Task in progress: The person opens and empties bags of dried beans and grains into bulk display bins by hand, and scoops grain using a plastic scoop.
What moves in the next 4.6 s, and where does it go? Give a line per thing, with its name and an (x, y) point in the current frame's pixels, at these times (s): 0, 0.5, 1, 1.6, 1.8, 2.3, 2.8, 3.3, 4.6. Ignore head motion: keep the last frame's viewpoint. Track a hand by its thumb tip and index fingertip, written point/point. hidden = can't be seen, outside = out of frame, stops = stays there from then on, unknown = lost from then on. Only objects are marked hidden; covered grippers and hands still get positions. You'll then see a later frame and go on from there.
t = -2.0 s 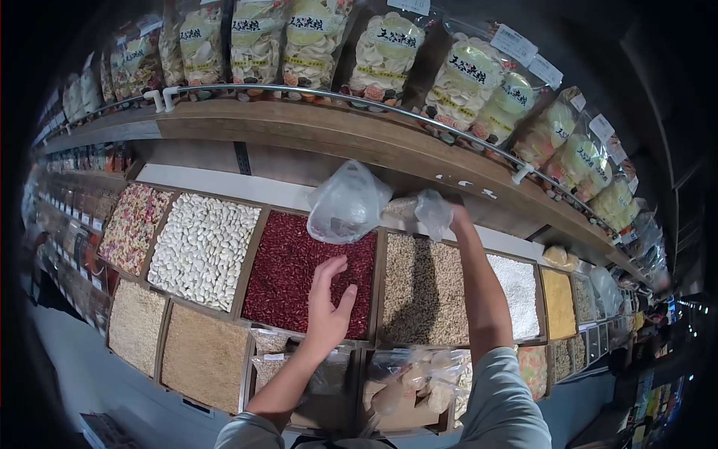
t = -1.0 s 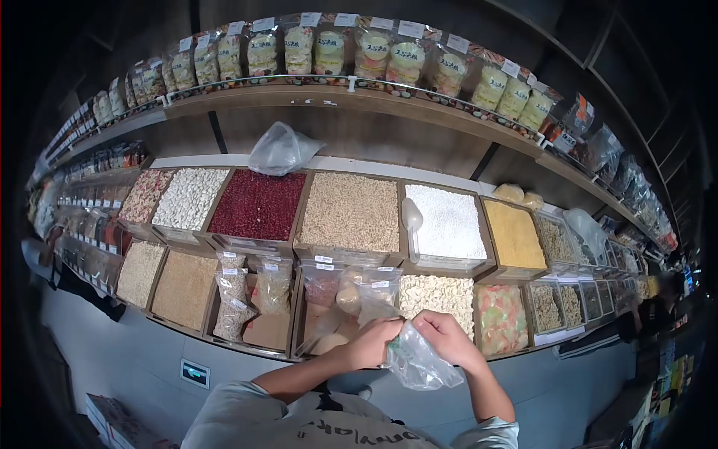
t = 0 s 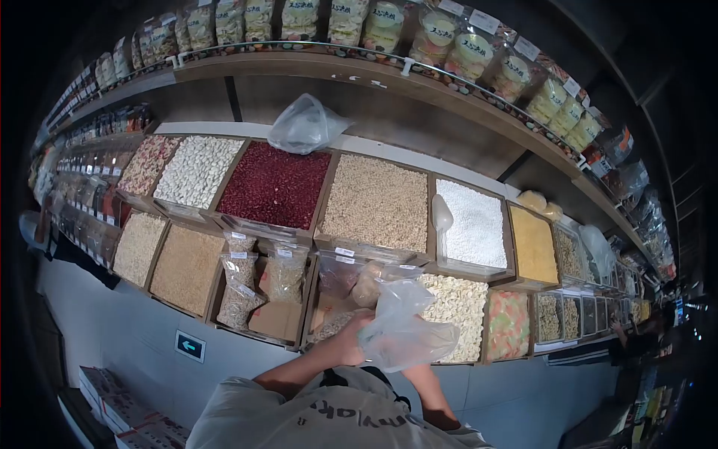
clear plastic bag for beige grains: (404, 331) (370, 260) (405, 217) (414, 196) (407, 194) (409, 208) (410, 212) (411, 222) (453, 194)
left hand: (388, 351)/(394, 332) (383, 251)/(380, 269) (389, 186)/(401, 203) (397, 193)/(409, 196) (391, 194)/(403, 197) (390, 194)/(402, 198) (389, 191)/(402, 194) (392, 199)/(404, 201) (408, 188)/(417, 185)
right hand: (391, 341)/(399, 318) (428, 307)/(425, 305) (474, 234)/(480, 248) (467, 162)/(471, 180) (454, 156)/(458, 173) (471, 200)/(466, 210) (415, 162)/(415, 162) (435, 242)/(435, 240) (516, 186)/(517, 179)

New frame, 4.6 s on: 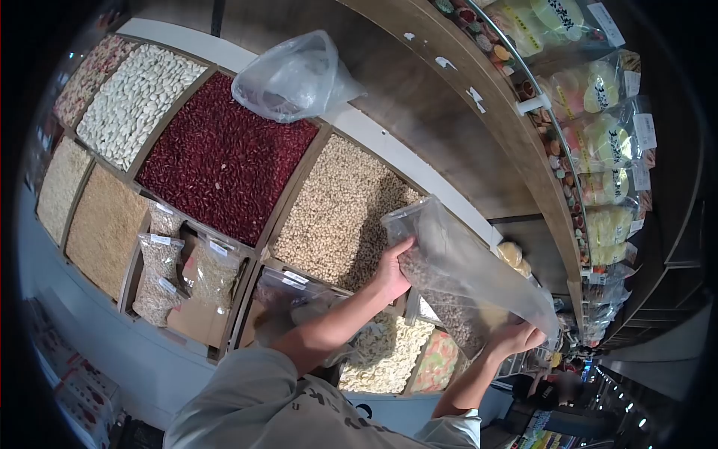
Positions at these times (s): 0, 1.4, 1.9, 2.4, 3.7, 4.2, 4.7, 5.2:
clear plastic bag for beige grains: (466, 278) (476, 287) (473, 300) (467, 306) (471, 285) (485, 267) (485, 264) (479, 287)
left hand: (410, 238)/(421, 232) (419, 239)/(434, 238) (419, 252)/(430, 254) (408, 260)/(421, 260) (407, 235)/(418, 233) (426, 224)/(440, 224) (431, 218)/(444, 220) (422, 246)/(429, 247)
right hand: (538, 314)/(541, 302) (545, 321)/(544, 310) (551, 335)/(549, 322) (556, 347)/(545, 341) (561, 323)/(554, 309) (566, 306)/(548, 308) (563, 304)/(551, 299) (557, 327)/(558, 315)

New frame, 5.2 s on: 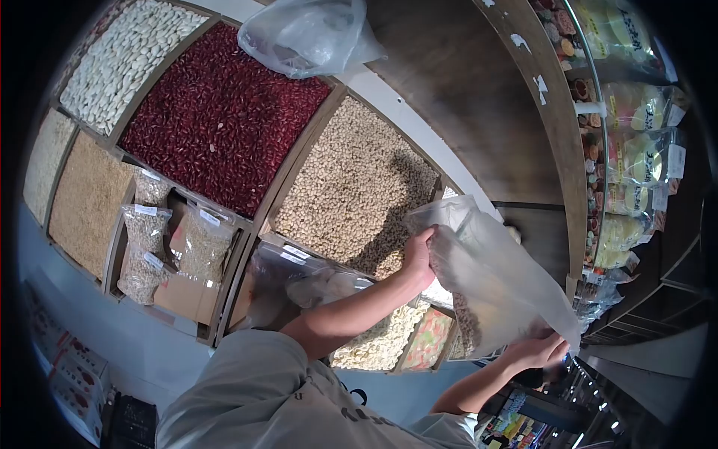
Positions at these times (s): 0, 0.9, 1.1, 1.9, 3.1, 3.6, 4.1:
clear plastic bag for beige grains: (494, 278) (481, 315) (482, 315) (506, 228) (504, 281) (486, 243) (480, 221)
left hand: (436, 227)/(443, 229) (415, 269)/(421, 269) (406, 265)/(413, 264) (397, 182)/(411, 184) (546, 256)/(540, 255) (540, 228)/(550, 225) (496, 166)/(499, 171)
right hand: (566, 329)/(567, 316) (558, 359)/(555, 347) (569, 352)/(564, 346) (610, 270)/(595, 259) (503, 290)/(526, 268) (482, 280)/(475, 277) (539, 268)/(537, 264)

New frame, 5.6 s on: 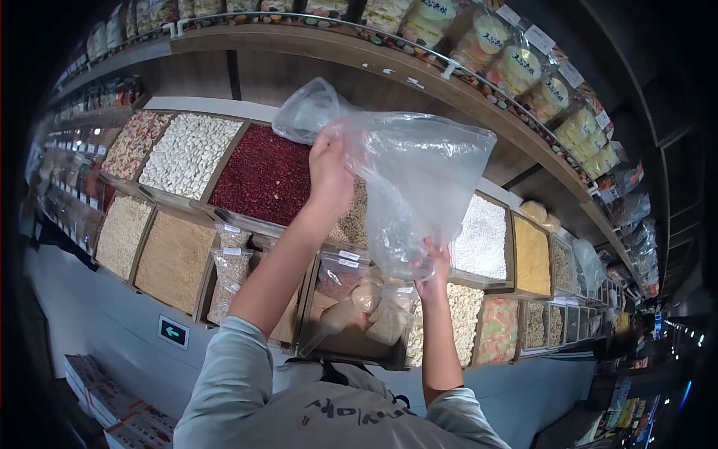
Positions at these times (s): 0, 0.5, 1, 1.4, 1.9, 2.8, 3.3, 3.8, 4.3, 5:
clear plastic bag for beige grains: (417, 185) (427, 217) (319, 138) hidden hidden hidden hidden hidden hidden hidden
crumpled translucent plastic bag: (307, 110) (307, 110) (317, 103) (306, 107) (323, 120) stops
left hand: (342, 135)/(353, 123) (342, 208)/(343, 191) (290, 102)/(291, 99) (285, 104)/(290, 101) (315, 123)/(301, 104) (603, 437)/(614, 425) (632, 417)/(627, 417) (646, 363)/(642, 367) (614, 327)/(616, 321) (546, 344)/(546, 344)
right hand: (430, 240)/(429, 230) (413, 215)/(406, 208) (313, 115)/(314, 112) (317, 99)/(310, 99) (452, 187)/(457, 171) outside outside (645, 399)/(643, 391) (636, 352)/(639, 346) (561, 234)/(562, 232)

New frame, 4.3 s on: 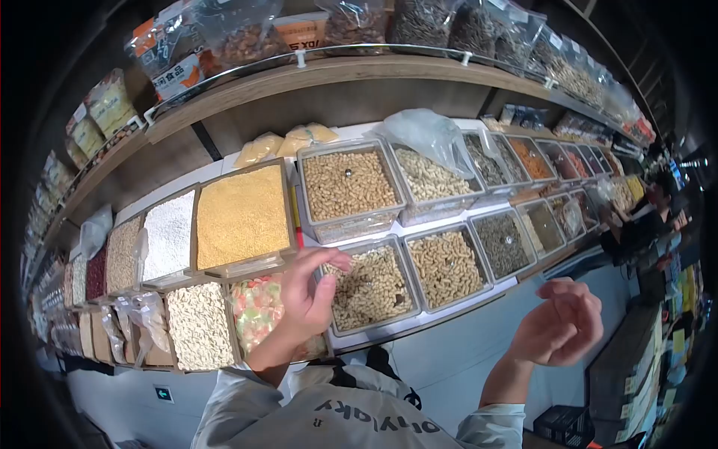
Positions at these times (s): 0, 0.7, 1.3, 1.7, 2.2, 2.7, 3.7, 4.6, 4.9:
plastic bag of yellow millet: (306, 139) (301, 141) (305, 141) (310, 134) (292, 163) (259, 287) (204, 294) (211, 296) (218, 297)
left hand: (333, 275)/(331, 250) (253, 337)/(256, 336) (223, 296)/(225, 293) (219, 299)/(221, 297) (217, 279)/(219, 277) (240, 293)/(242, 276) (176, 287)/(180, 281) (167, 283)/(174, 280) (171, 281)/(172, 274)
right hand: (571, 338)/(592, 295) (313, 141)/(320, 136) (313, 139)/(317, 139) (311, 111)/(314, 106) (280, 137)/(296, 129) (239, 271)/(243, 258) (269, 317)/(265, 314) (252, 323)/(249, 292) (260, 321)/(255, 303)

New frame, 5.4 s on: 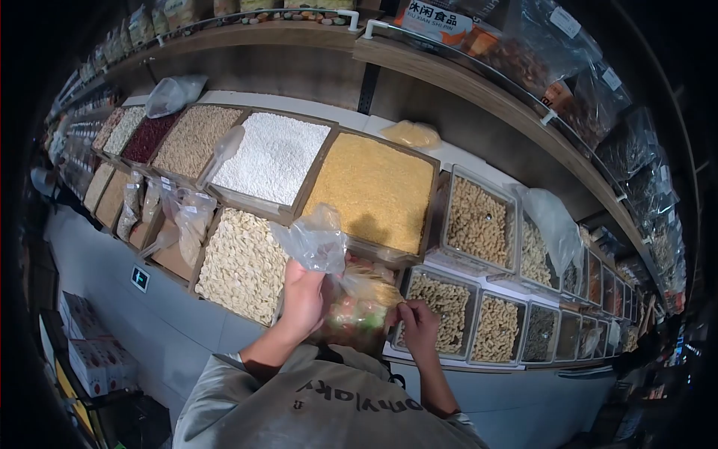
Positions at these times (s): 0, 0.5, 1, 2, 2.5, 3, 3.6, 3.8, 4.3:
plastic bag of yellow millet: (350, 275) (366, 271) (434, 284) (459, 237) (478, 229) (473, 236) (458, 211) (461, 205) (453, 190)
left hand: (327, 254)/(336, 256) (307, 222)/(339, 226) (398, 288)/(410, 270) (431, 200)/(429, 190) (469, 181)/(470, 188) (496, 184)/(494, 202) (406, 154)/(413, 156) (407, 169)/(414, 168) (398, 185)/(407, 180)
right hand: (401, 306)/(402, 306) (479, 281)/(475, 291) (534, 273)/(526, 282) (537, 274)/(523, 266) (519, 264)/(504, 267) (452, 292)/(446, 283) (539, 232)/(524, 231) (548, 204)/(527, 213) (546, 177)/(536, 170)

